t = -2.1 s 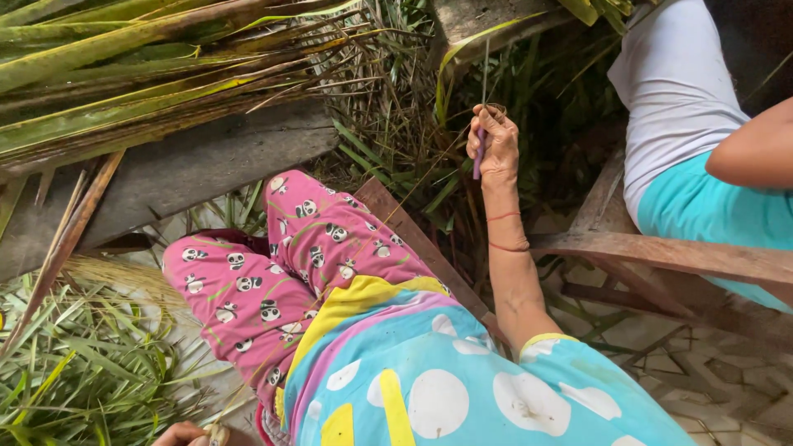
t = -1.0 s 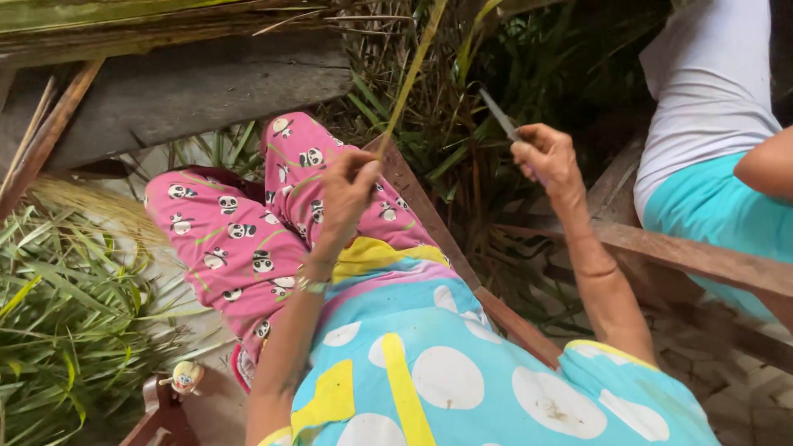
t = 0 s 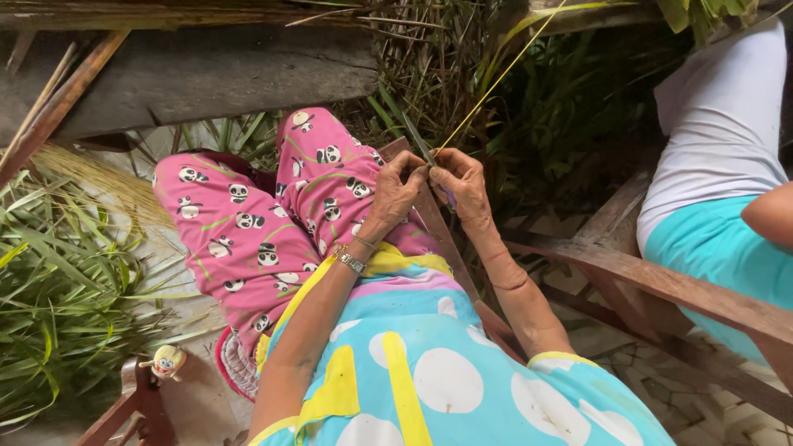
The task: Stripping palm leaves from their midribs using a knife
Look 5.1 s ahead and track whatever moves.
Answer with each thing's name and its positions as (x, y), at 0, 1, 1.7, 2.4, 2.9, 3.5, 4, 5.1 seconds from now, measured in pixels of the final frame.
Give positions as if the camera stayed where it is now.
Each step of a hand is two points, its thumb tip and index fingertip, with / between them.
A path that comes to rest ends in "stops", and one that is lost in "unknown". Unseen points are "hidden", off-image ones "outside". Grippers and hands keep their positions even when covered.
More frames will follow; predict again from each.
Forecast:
knife with purple handle: (432, 162) (439, 149) (456, 141) (515, 109) (554, 98) (587, 106) (532, 152) (479, 192)
thin yellow palm midrib: (508, 68) (503, 59) (522, 57) (517, 99) (500, 131) (402, 179) (390, 48) (460, 68)
left hand: (428, 168)/(428, 167) (432, 166)/(432, 166) (434, 176)/(435, 178) (403, 209)/(405, 213) (342, 237)/(345, 242) (207, 281)/(214, 279) (271, 224)/(279, 225) (391, 167)/(394, 167)
right hand: (429, 170)/(429, 159) (434, 158)/(433, 148) (451, 153)/(447, 142) (515, 105)/(505, 99) (556, 92)/(544, 88) (594, 98)/(583, 93) (521, 158)/(528, 142) (476, 199)/(473, 204)

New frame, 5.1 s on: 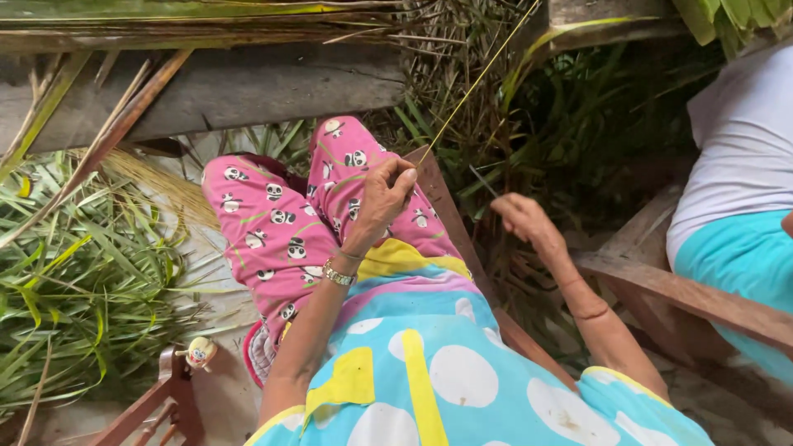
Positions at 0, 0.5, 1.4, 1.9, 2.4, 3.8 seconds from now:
knife with purple handle: (499, 197) (447, 176) (461, 163) (486, 144) (495, 134) (514, 127)
thin yellow palm midrib: (481, 77) (529, 88) (534, 91) (525, 107) (516, 113) (507, 131)
left hand: (413, 169)/(416, 170) (441, 176)/(444, 175) (431, 192)/(435, 195) (414, 209)/(417, 213) (400, 215)/(407, 216) (351, 243)/(358, 247)
right hand: (496, 203)/(493, 209) (445, 185)/(440, 165) (454, 174)/(450, 164) (479, 150)/(475, 145) (487, 141)/(481, 133) (510, 126)/(501, 121)

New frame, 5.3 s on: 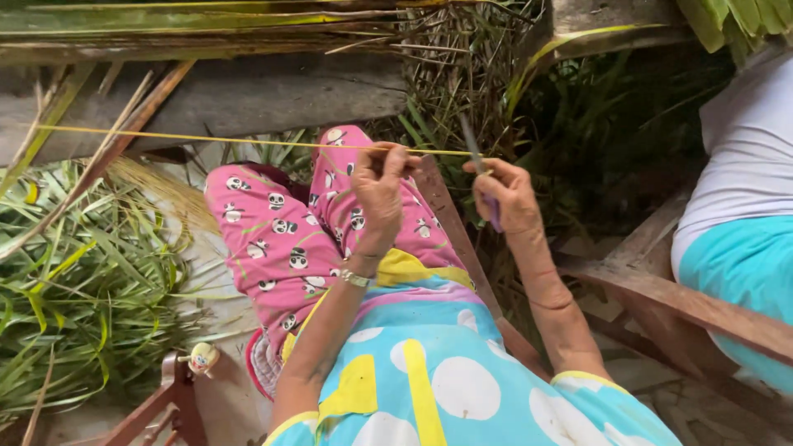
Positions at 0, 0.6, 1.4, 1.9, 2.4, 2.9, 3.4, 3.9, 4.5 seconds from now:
knife with purple handle: (481, 171) (442, 177) (489, 156) (532, 178) (497, 167) (441, 170) (469, 166) (506, 172) (450, 173)
thin yellow palm midrib: (260, 141) (352, 208) (341, 221) (348, 197) (343, 196) (342, 190) (341, 195) (346, 190) (346, 186)
left hand: (402, 148)/(394, 147) (434, 173)/(427, 172) (447, 180)/(441, 182) (433, 165)/(430, 170) (429, 156)/(426, 163) (433, 159)/(428, 165) (438, 164)/(432, 171) (435, 161)/(431, 168) (443, 164)/(437, 166)
right hand: (477, 182)/(468, 164) (440, 181)/(436, 168) (486, 152)/(483, 150) (526, 177)/(528, 172) (489, 162)/(487, 155) (436, 174)/(436, 166) (467, 162)/(463, 156) (503, 164)/(500, 162) (450, 173)/(448, 166)

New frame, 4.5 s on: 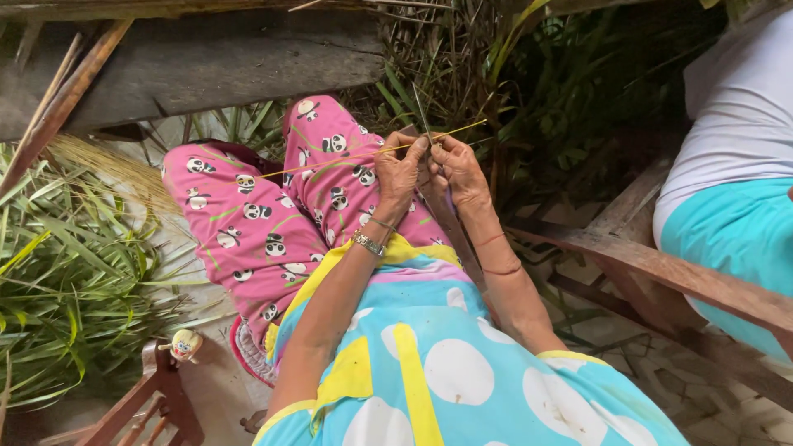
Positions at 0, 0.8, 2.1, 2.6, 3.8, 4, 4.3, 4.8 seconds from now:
knife with purple handle: (431, 145) (431, 144) (447, 139) (455, 142) (435, 143) (457, 137) (497, 137) (478, 155)
thin yellow palm midrib: (320, 164) (323, 163) (320, 167) (310, 158) (311, 169) (305, 172) (301, 161) (264, 151)
left hand: (423, 136)/(417, 138) (424, 134)/(419, 137) (423, 137)/(417, 140) (422, 134)/(416, 135) (425, 140)/(419, 140) (425, 140)/(419, 141) (421, 137)/(416, 139) (390, 146)/(387, 144)
right hand: (431, 145)/(428, 138) (430, 143)/(427, 137) (444, 134)/(437, 134) (452, 143)/(446, 134) (435, 141)/(428, 136) (455, 132)/(444, 129) (494, 128)/(487, 125) (474, 148)/(468, 145)

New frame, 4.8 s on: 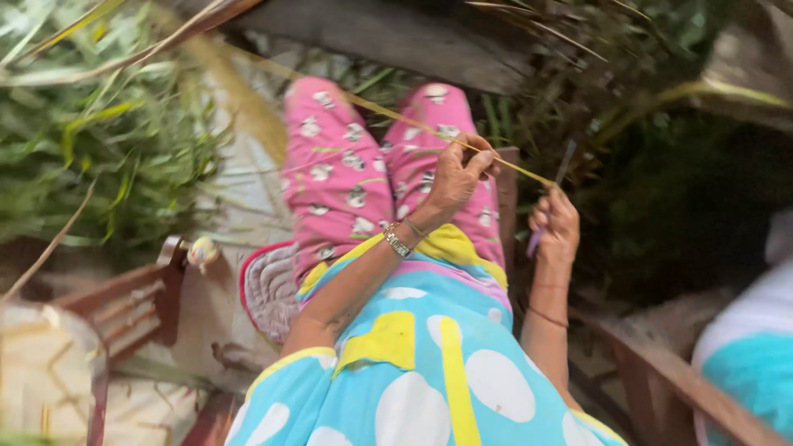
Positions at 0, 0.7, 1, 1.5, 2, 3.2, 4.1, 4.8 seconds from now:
knife with purple handle: (551, 196) (528, 205) (529, 209) (537, 205) (527, 204) (524, 184) (512, 162) (508, 125)
thin yellow palm midrib: (378, 109) (156, 200) (191, 208) hidden hidden hidden hidden hidden
green and brown palm leaflet: hidden hidden hidden hidden hidden outside outside (424, 17)
left hand: (490, 151)/(488, 148) (239, 204)/(234, 196) (243, 213)/(243, 205) (265, 192)/(257, 188) (270, 139)/(264, 125) (381, 0)/outside outside (467, 51)/(470, 49)
right hand: (551, 188)/(546, 183) (525, 192)/(520, 190) (527, 191)/(523, 192) (534, 188)/(531, 193) (526, 184)/(519, 189) (525, 177)/(515, 184) (513, 153)/(506, 157) (506, 116)/(502, 118)

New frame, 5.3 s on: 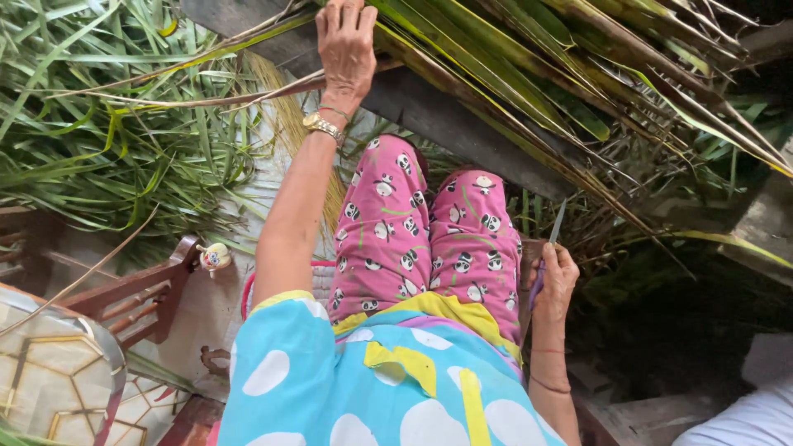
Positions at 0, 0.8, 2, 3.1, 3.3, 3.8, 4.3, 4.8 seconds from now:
knife with purple handle: (549, 250) (560, 260) (560, 289) (591, 296) (594, 297) (584, 287) (614, 303) (594, 316)
green and brown palm leaflet: (496, 118) (485, 147) (478, 84) (666, 267) (663, 268) (667, 266) (678, 251) (662, 257)
left hand: (369, 17)/(370, 13) (347, 100)/(361, 100) (375, 185)/(386, 175) (565, 283)/(553, 294) (569, 284)/(558, 289) (566, 285)/(559, 289) (575, 303)/(575, 284) (568, 281)/(565, 284)
right hand: (548, 243)/(545, 248) (556, 254)/(550, 258) (558, 288)/(552, 283) (591, 289)/(581, 294) (597, 289)/(588, 291) (587, 282)/(578, 278) (607, 300)/(613, 291) (587, 318)/(593, 307)

